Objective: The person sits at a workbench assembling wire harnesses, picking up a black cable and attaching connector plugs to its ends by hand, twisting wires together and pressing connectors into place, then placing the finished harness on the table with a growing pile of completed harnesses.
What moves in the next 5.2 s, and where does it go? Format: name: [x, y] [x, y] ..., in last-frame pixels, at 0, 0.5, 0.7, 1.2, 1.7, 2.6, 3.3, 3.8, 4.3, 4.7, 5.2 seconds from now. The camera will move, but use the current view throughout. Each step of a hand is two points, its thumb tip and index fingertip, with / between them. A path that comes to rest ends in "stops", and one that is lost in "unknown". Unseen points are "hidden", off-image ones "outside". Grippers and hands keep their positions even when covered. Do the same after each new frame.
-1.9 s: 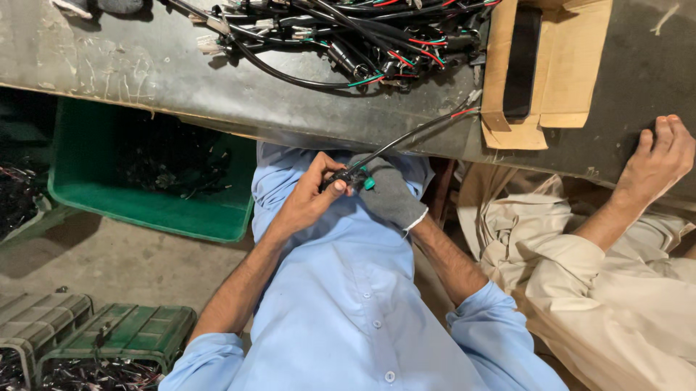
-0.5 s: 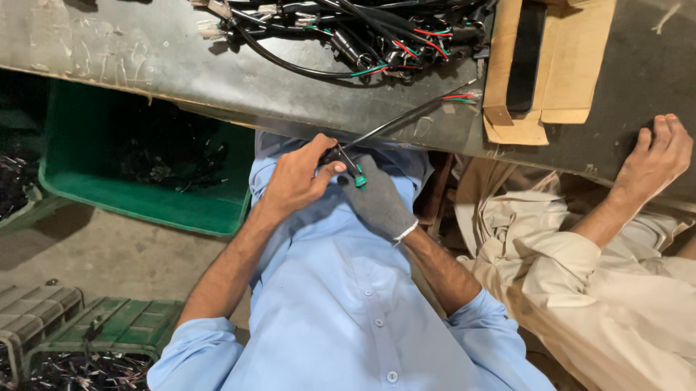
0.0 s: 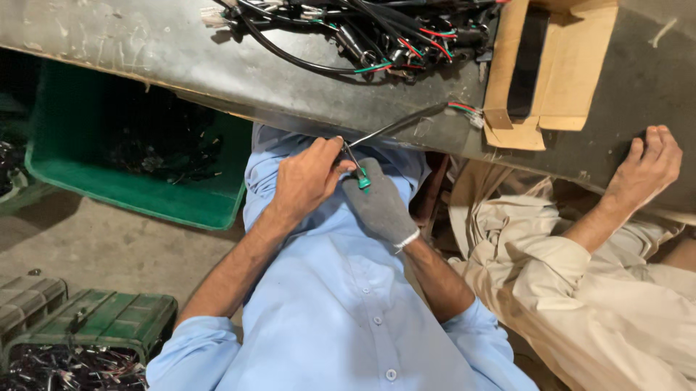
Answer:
green-handled pliers: [362, 178] [391, 110] [391, 106] [401, 109] stops
black wire harness: [400, 124] [127, 147] hidden hidden hidden hidden hidden hidden hidden hidden hidden
black wire harness: hidden hidden hidden outside [345, 132] [366, 137] [453, 155] [448, 161] [455, 142] [427, 126] [416, 111]
left hand: [353, 165]/[338, 142] [235, 129]/[167, 122] [283, 89]/[276, 66] outside [326, 132]/[314, 104] [280, 127]/[257, 63] [355, 172]/[353, 154] [349, 166]/[350, 150] [354, 170]/[361, 154] [358, 170]/[363, 153] [348, 159]/[348, 132]
right hand: [347, 184]/[357, 172] [374, 125]/[394, 94] [371, 118]/[395, 90] [419, 92]/[447, 52] [384, 154]/[386, 138] [371, 138]/[362, 139] [381, 157]/[381, 149] [376, 170]/[376, 160] [358, 175]/[367, 160] [364, 167]/[373, 149] [363, 156]/[374, 142]

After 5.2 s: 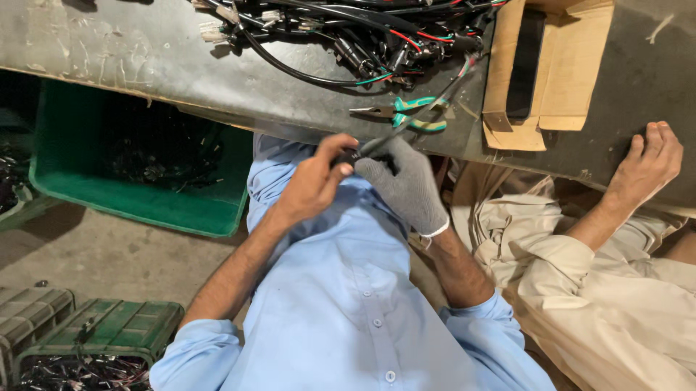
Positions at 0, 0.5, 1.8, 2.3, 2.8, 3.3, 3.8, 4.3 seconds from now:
green-handled pliers: [399, 113] [360, 180] [358, 176] [369, 181] [364, 171] [394, 113] stops
black wire harness: [415, 116] [398, 127] [397, 121] [409, 133] [355, 106] hidden hidden hidden
black wire harness: hidden hidden hidden hidden hidden hidden [334, 33] [440, 108]
left hand: [350, 165]/[349, 138] [344, 174]/[336, 155] [346, 172]/[333, 145] [347, 176]/[343, 159] [309, 161]/[291, 146] [291, 77]/[282, 51] [378, 105]/[394, 97] [366, 150]/[371, 130]
right hand: [364, 162]/[375, 147] [349, 183]/[354, 173] [344, 182]/[355, 172] [353, 182]/[361, 167] [354, 180]/[359, 161] [373, 127]/[397, 98] [409, 116]/[408, 101] [449, 121]/[418, 129]

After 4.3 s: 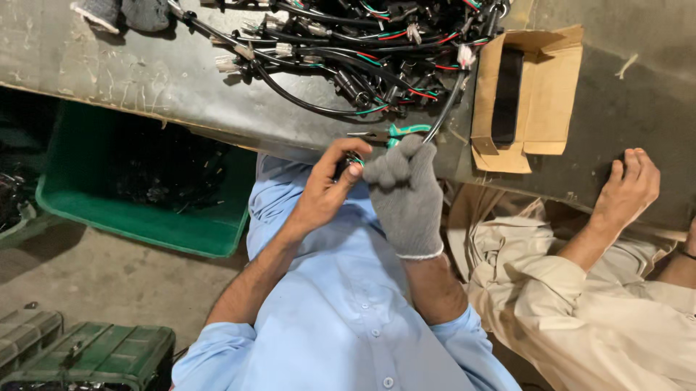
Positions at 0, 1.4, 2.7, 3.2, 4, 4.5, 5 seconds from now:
green-handled pliers: [394, 135] [394, 135] [394, 135] [373, 198] [361, 202] [357, 205] [350, 195]
black wire harness: [431, 133] [432, 147] [411, 142] [392, 139] [383, 142] [384, 137] [387, 136]
left hand: [363, 171]/[368, 153] [356, 197]/[348, 172] [356, 200]/[357, 186] [344, 200]/[334, 176] [342, 199]/[329, 179] [337, 195]/[331, 172] [339, 192]/[327, 167]
right hand: [439, 144]/[411, 151] [374, 181]/[373, 172] [361, 187]/[366, 181] [355, 204]/[367, 195] [349, 210]/[357, 199] [340, 211]/[354, 206] [336, 202]/[343, 188]

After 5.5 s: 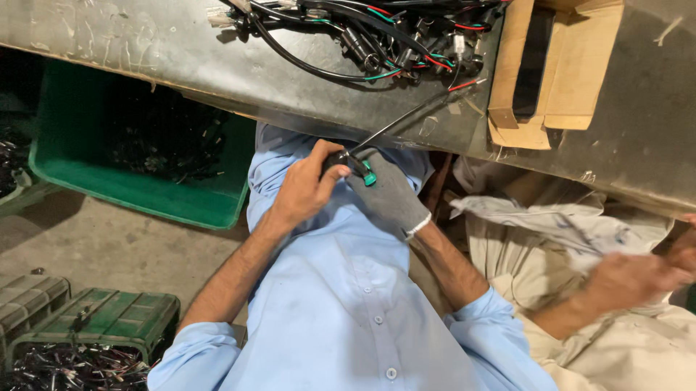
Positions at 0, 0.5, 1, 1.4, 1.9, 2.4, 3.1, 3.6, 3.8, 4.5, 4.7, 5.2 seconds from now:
green-handled pliers: [367, 173] [382, 144] [400, 108] [409, 104] stops
black wire harness: [400, 118] [315, 95] hidden hidden hidden hidden hidden hidden hidden hidden hidden hidden
black wire harness: hidden hidden hidden hidden [452, 100] [454, 133] [372, 167] [322, 151] [377, 117] [428, 144] [442, 131] [420, 120]
left hand: [347, 169]/[338, 147] [278, 155]/[267, 140] [246, 91]/[202, 70] [348, 73]/[362, 62] [384, 160]/[379, 110] [364, 142]/[362, 160] [331, 135]/[314, 128] [205, 107]/[176, 99] [323, 182]/[317, 116] [350, 174]/[353, 155] [353, 171]/[359, 156] [360, 170]/[360, 153]
right hand: [350, 179]/[360, 166] [371, 145]/[377, 124] [377, 113]/[409, 91] [405, 116]/[462, 72] [415, 120]/[417, 92] [413, 166]/[391, 161] [377, 173]/[375, 165] [355, 181]/[360, 159] [372, 164]/[362, 144] [358, 175]/[370, 149] [357, 175]/[363, 159] [359, 165]/[367, 148]

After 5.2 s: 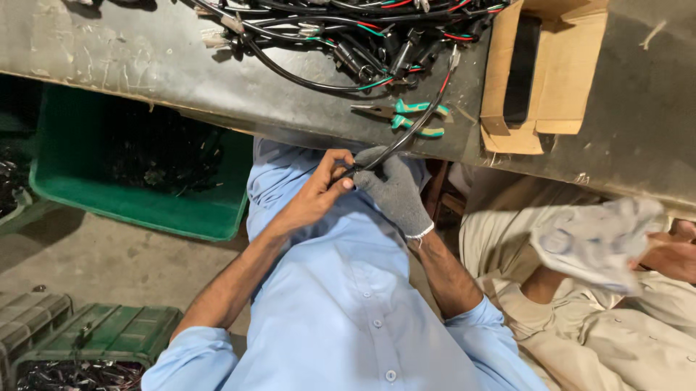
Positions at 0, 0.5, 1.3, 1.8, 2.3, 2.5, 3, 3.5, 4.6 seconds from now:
green-handled pliers: [400, 115] [400, 115] [361, 178] [363, 190] [361, 187] [359, 186] [355, 178] [373, 178] [401, 116]
black wire harness: [414, 128] [400, 110] [400, 135] [391, 125] [392, 123] [397, 127] [396, 120] [352, 120] hidden
black wire harness: [303, 83] [303, 83] [303, 83] [303, 83] [303, 83] [303, 83] [303, 83] [303, 83] [363, 153]
left hand: [357, 180]/[357, 162] [338, 153]/[340, 136] [343, 184]/[336, 170] [345, 180]/[329, 157] [342, 177]/[333, 153] [340, 173]/[334, 151] [342, 171]/[325, 146] [325, 184]/[299, 157] [360, 152]/[352, 137]
right hand: [356, 174]/[363, 158] [374, 161]/[397, 124] [352, 183]/[353, 166] [350, 201]/[359, 187] [346, 195]/[356, 186] [344, 193]/[357, 189] [340, 183]/[350, 172] [354, 186]/[363, 167] [370, 159]/[374, 145]

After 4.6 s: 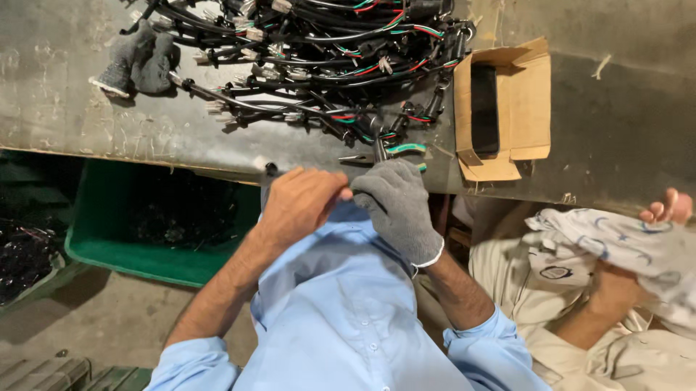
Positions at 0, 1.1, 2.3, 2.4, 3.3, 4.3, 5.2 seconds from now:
green-handled pliers: [389, 155] [389, 155] [389, 155] [389, 155] [390, 200] [372, 220] [362, 227]
black wire harness: [350, 191] [401, 149] [415, 166] [411, 168] [403, 160] [402, 168] [381, 162]
left hand: [349, 191]/[341, 179] [350, 231]/[348, 201] [363, 216]/[363, 202] [363, 212]/[366, 202] [358, 223]/[346, 203] [350, 224]/[348, 215] [347, 217]/[337, 195]
right hand: [359, 196]/[360, 184] [374, 196]/[365, 195] [365, 211]/[371, 200] [367, 209]/[373, 203] [370, 195]/[365, 199] [363, 223]/[363, 212] [349, 232]/[361, 224]

